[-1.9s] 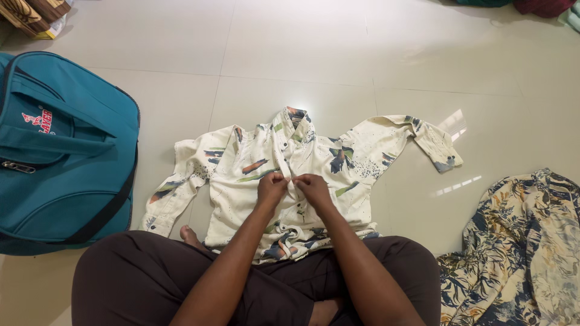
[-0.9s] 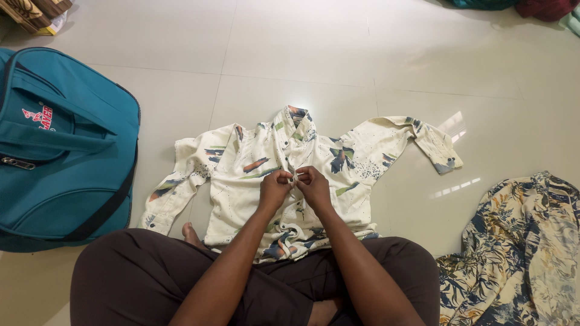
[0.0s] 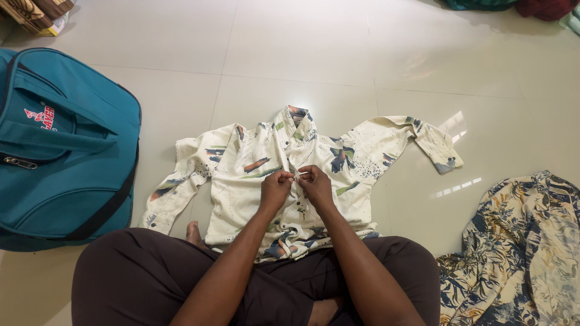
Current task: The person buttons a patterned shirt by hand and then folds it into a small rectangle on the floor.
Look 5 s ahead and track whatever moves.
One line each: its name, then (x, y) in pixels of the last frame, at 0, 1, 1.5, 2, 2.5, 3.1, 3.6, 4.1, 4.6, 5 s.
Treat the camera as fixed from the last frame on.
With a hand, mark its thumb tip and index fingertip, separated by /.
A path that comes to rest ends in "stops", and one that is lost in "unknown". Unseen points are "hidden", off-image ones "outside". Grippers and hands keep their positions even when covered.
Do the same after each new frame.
cream brushstroke-patterned shirt: (294, 188) (294, 188) (295, 189) (295, 189) (295, 189) (294, 189) (296, 189) (299, 188) (292, 194) (286, 201)
left hand: (292, 180)/(292, 176) (293, 181)/(292, 179) (292, 181)/(291, 178) (295, 178)/(293, 180) (292, 179)/(290, 179) (291, 180)/(287, 173) (296, 190)/(291, 180) (290, 202)/(265, 171) (271, 193)/(260, 184) (276, 180)/(274, 176)
right hand: (298, 181)/(300, 172) (299, 181)/(301, 174) (300, 181)/(301, 173) (297, 181)/(301, 175) (295, 185)/(297, 178) (296, 183)/(296, 178) (304, 178)/(306, 171) (342, 196)/(376, 171) (330, 185)/(335, 180) (287, 185)/(285, 175)

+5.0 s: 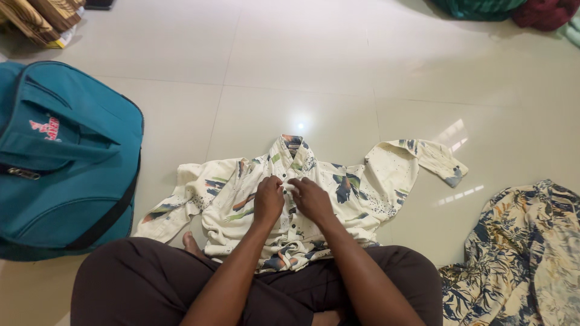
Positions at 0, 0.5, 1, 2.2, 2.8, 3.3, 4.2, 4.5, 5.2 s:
left hand: (282, 188)/(279, 184) (291, 194)/(283, 189) (289, 191)/(281, 187) (291, 187)/(289, 186) (286, 185)/(289, 182) (291, 189)/(290, 185) (293, 189)/(291, 186) (293, 186)/(292, 187) (291, 188)/(287, 183)
right hand: (292, 192)/(291, 183) (299, 190)/(301, 184) (303, 191)/(294, 187) (295, 188)/(294, 189) (297, 189)/(303, 176) (297, 188)/(298, 188) stops

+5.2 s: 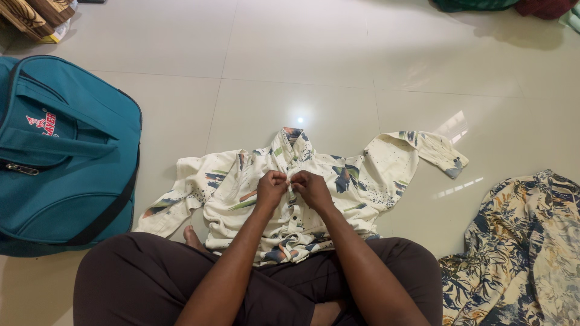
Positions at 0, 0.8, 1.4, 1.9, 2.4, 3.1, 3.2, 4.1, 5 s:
cream brushstroke-patterned shirt: (294, 202) (302, 193) (286, 181) (287, 201) (284, 208) (286, 207) (286, 207) (287, 208) (285, 202)
left hand: (289, 182)/(285, 177) (303, 195)/(296, 172) (286, 162)/(274, 139) (278, 173)/(274, 170) (278, 151)/(274, 147) (261, 146)/(259, 146) (260, 146)/(259, 146) (251, 152)/(257, 140) (260, 138)/(255, 131)
right hand: (294, 186)/(294, 181) (401, 168)/(407, 167) (325, 171)/(329, 154) (322, 181)/(331, 180) (289, 158)/(291, 151) (313, 154)/(308, 154) (309, 155)/(305, 155) (315, 164)/(312, 156) (302, 150)/(305, 146)

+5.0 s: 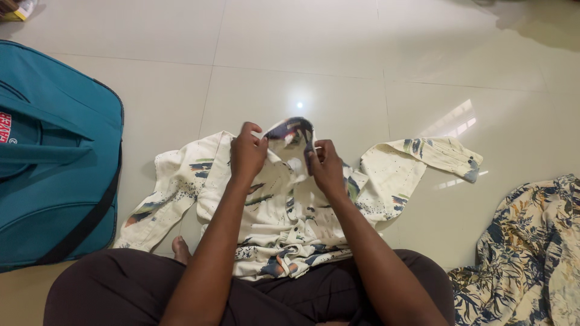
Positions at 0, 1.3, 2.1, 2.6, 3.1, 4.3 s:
cream brushstroke-patterned shirt: (290, 213) (252, 183) (289, 169) (288, 172) (285, 166) (294, 156)
left hand: (264, 140)/(258, 133) (241, 122)/(222, 106) (208, 190)/(198, 162) (215, 216)/(221, 200) (174, 162)/(168, 156) (202, 133)/(172, 93)
right hand: (311, 154)/(314, 150) (285, 229)/(274, 201) (305, 226)/(314, 195) (336, 213)/(327, 199) (364, 190)/(360, 176) (390, 161)/(401, 154)

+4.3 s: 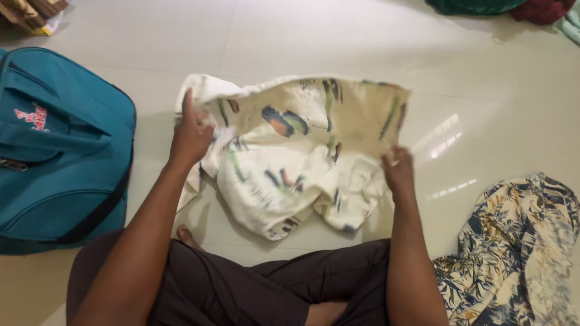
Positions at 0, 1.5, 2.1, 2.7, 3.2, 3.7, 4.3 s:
cream brushstroke-patterned shirt: (295, 149) (301, 162) stops
left hand: (212, 128)/(187, 91) (221, 202)/(216, 195) (235, 174)/(237, 172) (226, 161)/(227, 173) (224, 163)/(214, 163) (208, 158)/(199, 167) (197, 155)/(183, 152)
right hand: (381, 154)/(391, 149) (390, 189)/(390, 187) (353, 203)/(367, 166) (358, 183)/(370, 162) (349, 186)/(359, 163) stops

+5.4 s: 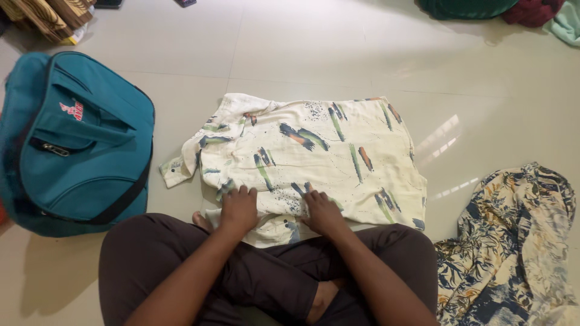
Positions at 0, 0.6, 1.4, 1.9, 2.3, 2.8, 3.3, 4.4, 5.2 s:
cream brushstroke-patterned shirt: (308, 163) (306, 167) (298, 151) (301, 154) (302, 162) (303, 163) (316, 172) (313, 141) (317, 138)
left hand: (256, 211)/(249, 196) (241, 182)/(243, 179) (223, 181)/(224, 183) (224, 188)/(224, 185) (245, 234)/(242, 228) (238, 236)/(238, 231) (259, 181)/(244, 162) (259, 144)/(250, 129) (257, 184)/(260, 175)
right hand: (302, 219)/(306, 197) (286, 209)/(288, 186) (387, 190)/(381, 185) (414, 185)/(417, 182) (421, 208)/(416, 207) (408, 207)/(417, 208) (329, 182)/(336, 161) (364, 144)/(369, 144) (337, 181)/(335, 175)

